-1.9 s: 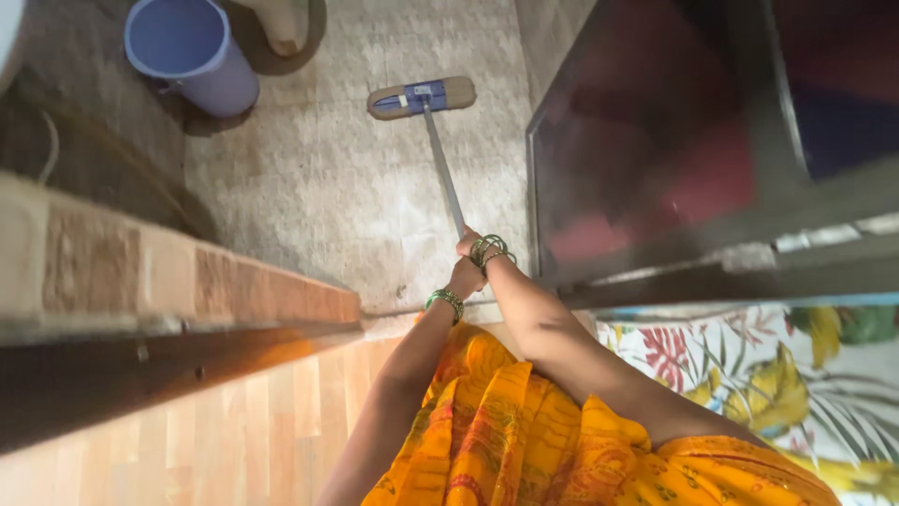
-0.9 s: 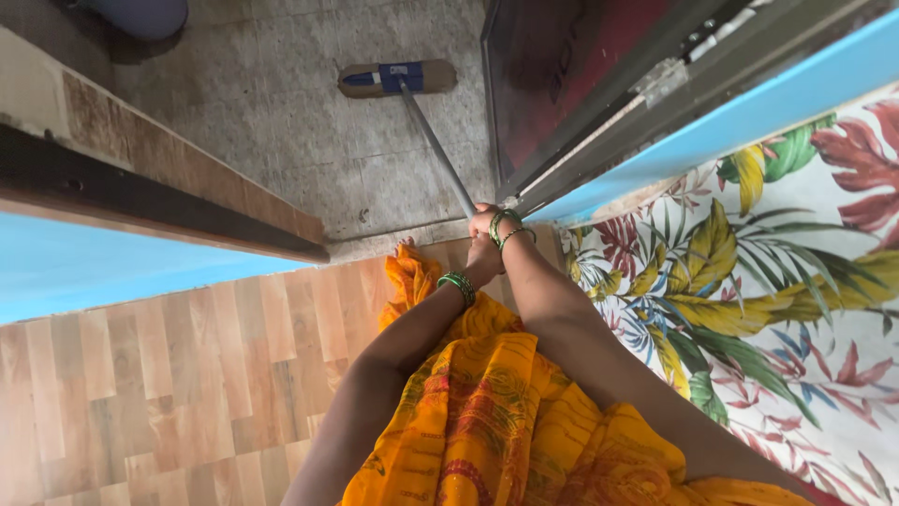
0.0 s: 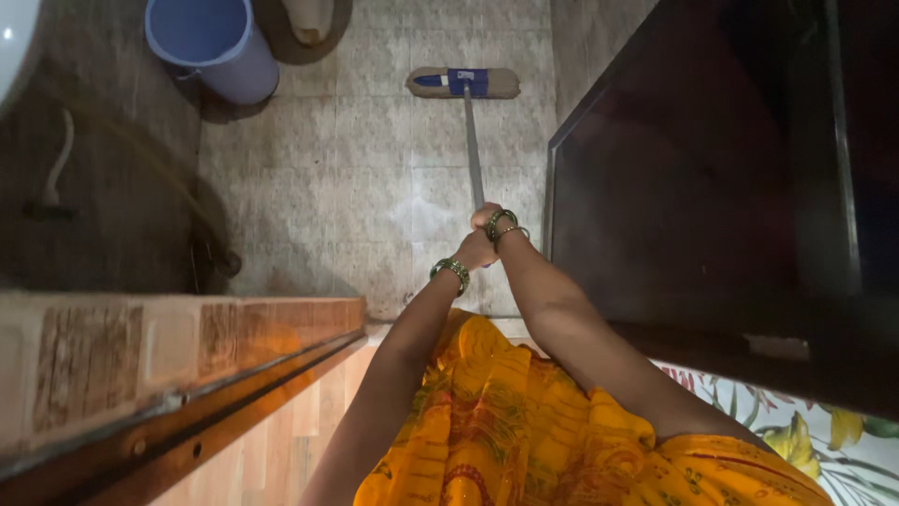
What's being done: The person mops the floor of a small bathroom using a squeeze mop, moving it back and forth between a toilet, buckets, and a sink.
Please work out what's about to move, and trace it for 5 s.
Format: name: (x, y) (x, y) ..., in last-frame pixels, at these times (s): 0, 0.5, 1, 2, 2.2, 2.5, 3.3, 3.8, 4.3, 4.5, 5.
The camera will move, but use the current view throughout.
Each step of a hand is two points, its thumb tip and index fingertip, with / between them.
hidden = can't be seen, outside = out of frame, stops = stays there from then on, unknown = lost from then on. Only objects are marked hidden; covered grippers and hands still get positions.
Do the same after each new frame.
flat mop with blue head and grey handle: (471, 121) (468, 94) (484, 155) (493, 175) (490, 163) (489, 136) (484, 145) (498, 202) (505, 194) (504, 180) (498, 140)
left hand: (502, 251)/(491, 254) (501, 248)/(489, 249) (518, 301)/(525, 277) (527, 308)/(517, 298) (528, 295)/(516, 277) (528, 269)/(509, 251) (522, 289)/(519, 272) (540, 330)/(542, 309) (541, 337)/(541, 317) (537, 319)/(531, 309) (528, 261)/(516, 255)
right hand: (472, 227)/(476, 218) (466, 222)/(473, 203) (493, 271)/(504, 246) (499, 282)/(499, 282) (491, 274)/(493, 273) (489, 248)/(493, 245) (492, 262)/(501, 248) (511, 304)/(515, 300) (514, 302)/(517, 301) (504, 294)/(504, 296) (488, 243)/(493, 244)

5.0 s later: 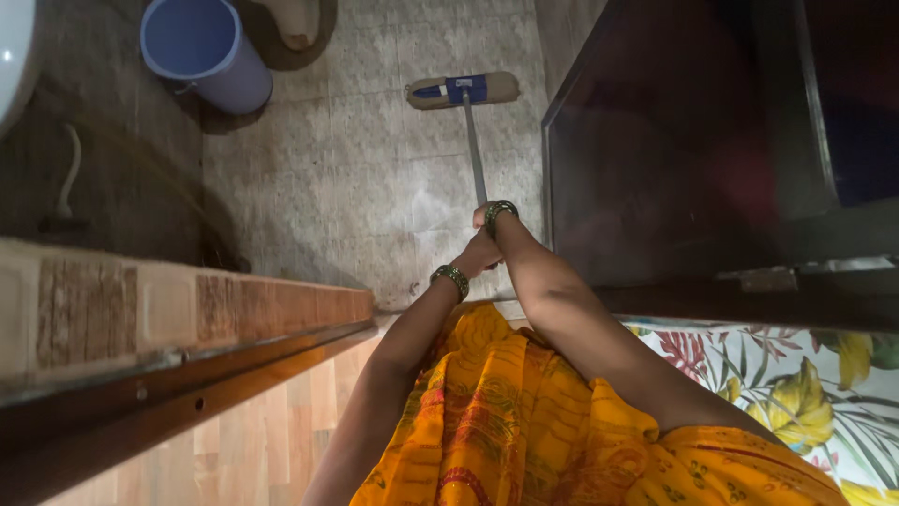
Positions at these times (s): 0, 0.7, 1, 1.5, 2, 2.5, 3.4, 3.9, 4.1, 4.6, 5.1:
flat mop with blue head and grey handle: (471, 126) (463, 123) (471, 154) (484, 177) (472, 139) (459, 92) (468, 161) (483, 185) (479, 173) (469, 144) (459, 103)
left hand: (514, 246)/(502, 241) (527, 256)/(510, 246) (537, 267)/(520, 264) (539, 302)/(540, 290) (520, 267)/(488, 248) (503, 231)/(484, 219) (534, 269)/(506, 253) (535, 297)/(531, 294) (539, 298)/(530, 284) (523, 268)/(496, 249) (501, 234)/(486, 226)
right hand: (473, 232)/(479, 232) (483, 236)/(491, 231) (497, 253)/(503, 247) (512, 276)/(516, 274) (486, 249)/(490, 254) (467, 210)/(478, 204) (498, 255)/(508, 235) (507, 278)/(511, 283) (503, 273)/(508, 280) (482, 246)/(490, 249) (465, 213)/(473, 212)

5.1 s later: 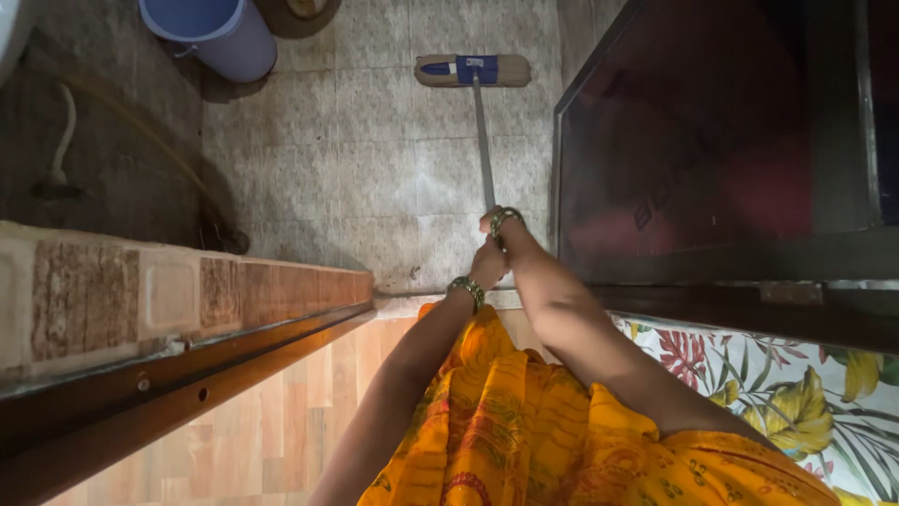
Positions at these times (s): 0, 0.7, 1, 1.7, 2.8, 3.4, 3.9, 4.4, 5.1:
flat mop with blue head and grey handle: (479, 108) (468, 162) (465, 182) (475, 172) (448, 95) (460, 124) (463, 195) (463, 203) (452, 149)
left hand: (516, 253)/(499, 242) (532, 283)/(496, 270) (536, 297)/(519, 279) (519, 291)/(514, 292) (493, 233)/(480, 223) (492, 261)/(479, 254) (503, 311)/(467, 294) (509, 308)/(483, 300) (502, 271)/(485, 260)
right hand: (479, 229)/(487, 227) (489, 268)/(496, 258) (498, 279)/(503, 272) (489, 280)/(494, 277) (465, 213)/(470, 215) (461, 240)/(471, 232) (464, 299)/(470, 298) (470, 305)/(475, 308) (462, 269)/(467, 271)

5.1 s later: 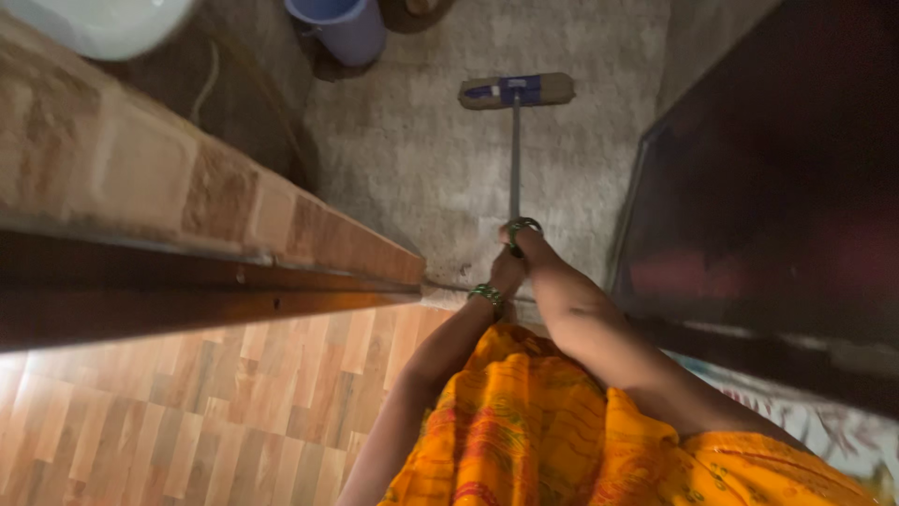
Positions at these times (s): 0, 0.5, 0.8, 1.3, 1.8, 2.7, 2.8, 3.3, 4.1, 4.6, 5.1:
flat mop with blue head and grey handle: (515, 128) (519, 98) (519, 123) (514, 155) (508, 177) (504, 111) (502, 107) (507, 131) (523, 189) (524, 179) (518, 146)
left hand: (536, 257)/(522, 245) (529, 246)/(519, 227) (527, 254)/(520, 243) (534, 271)/(505, 255) (537, 287)/(524, 269) (530, 240)/(515, 225) (532, 243)/(515, 224) (531, 277)/(504, 243) (545, 303)/(518, 279) (536, 319)/(525, 306) (540, 280)/(525, 259)
right hand: (497, 246)/(502, 251) (494, 223)/(501, 229) (496, 237)/(502, 241) (491, 258)/(497, 262) (503, 267)/(509, 272) (488, 221)/(501, 227) (491, 224)/(500, 231) (495, 247)/(503, 254) (505, 278)/(512, 287) (500, 284)/(508, 293) (493, 247)/(503, 256)

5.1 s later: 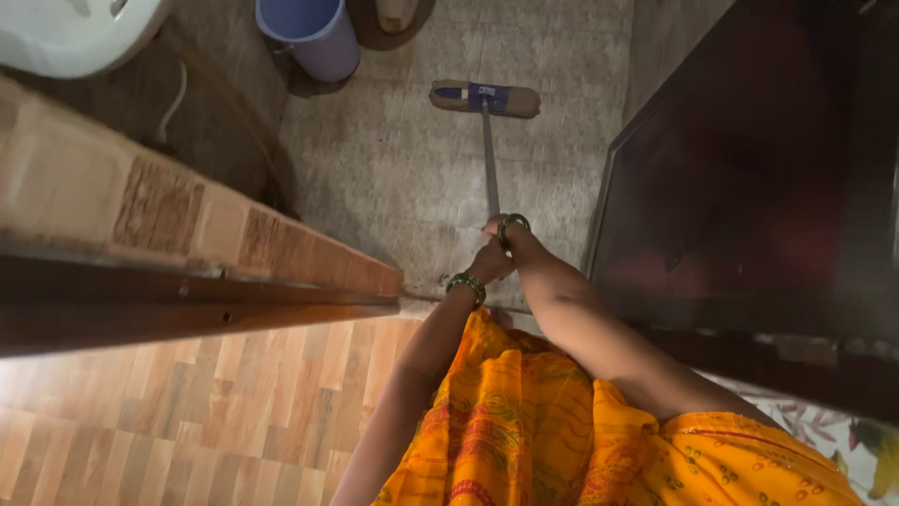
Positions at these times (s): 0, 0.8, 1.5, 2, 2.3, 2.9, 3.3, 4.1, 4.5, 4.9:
flat mop with blue head and grey handle: (487, 134) (497, 140) (510, 182) (514, 153) (512, 110) (508, 117) (512, 158) (514, 185) (519, 152) (523, 142)
left hand: (517, 262)/(503, 244) (522, 271)/(493, 240) (522, 302)/(509, 292) (526, 285)/(507, 253) (529, 237)/(514, 217) (528, 264)/(506, 236) (527, 292)/(499, 260) (525, 300)/(517, 286) (533, 286)/(518, 258) (545, 279)/(519, 244)
right hand: (470, 233)/(480, 241) (473, 246)/(480, 250) (482, 262)/(490, 274) (479, 247)/(490, 258) (480, 199)/(488, 214) (480, 226)/(493, 232) (483, 255)/(485, 266) (489, 262)/(494, 274) (489, 245)/(491, 258) (499, 234)/(503, 244)

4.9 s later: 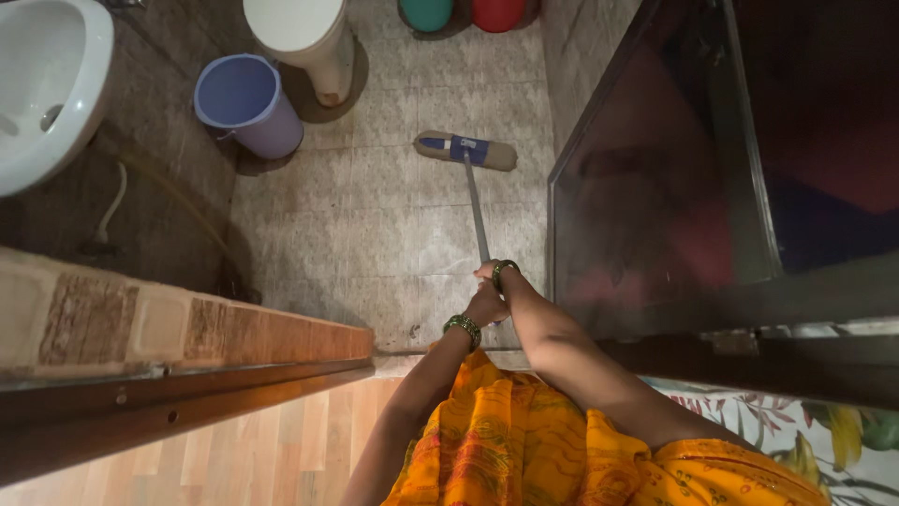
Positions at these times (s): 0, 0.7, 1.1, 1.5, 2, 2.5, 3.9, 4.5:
flat mop with blue head and grey handle: (472, 184) (479, 200) (483, 257) (482, 262) (481, 214) (478, 156) (492, 228) (483, 164)
left hand: (516, 309)/(487, 280) (505, 331)/(485, 300) (504, 378)/(494, 355) (508, 376)/(492, 353) (518, 341)/(500, 321) (515, 277)/(489, 251) (518, 344)/(512, 333) (520, 285)/(499, 266)
right hand: (465, 273)/(471, 282) (465, 292)/(470, 305) (462, 341)/(468, 354) (469, 344)/(478, 356) (467, 302)/(477, 313) (466, 245)/(474, 257) (482, 303)/(490, 314) (471, 253)/(480, 266)

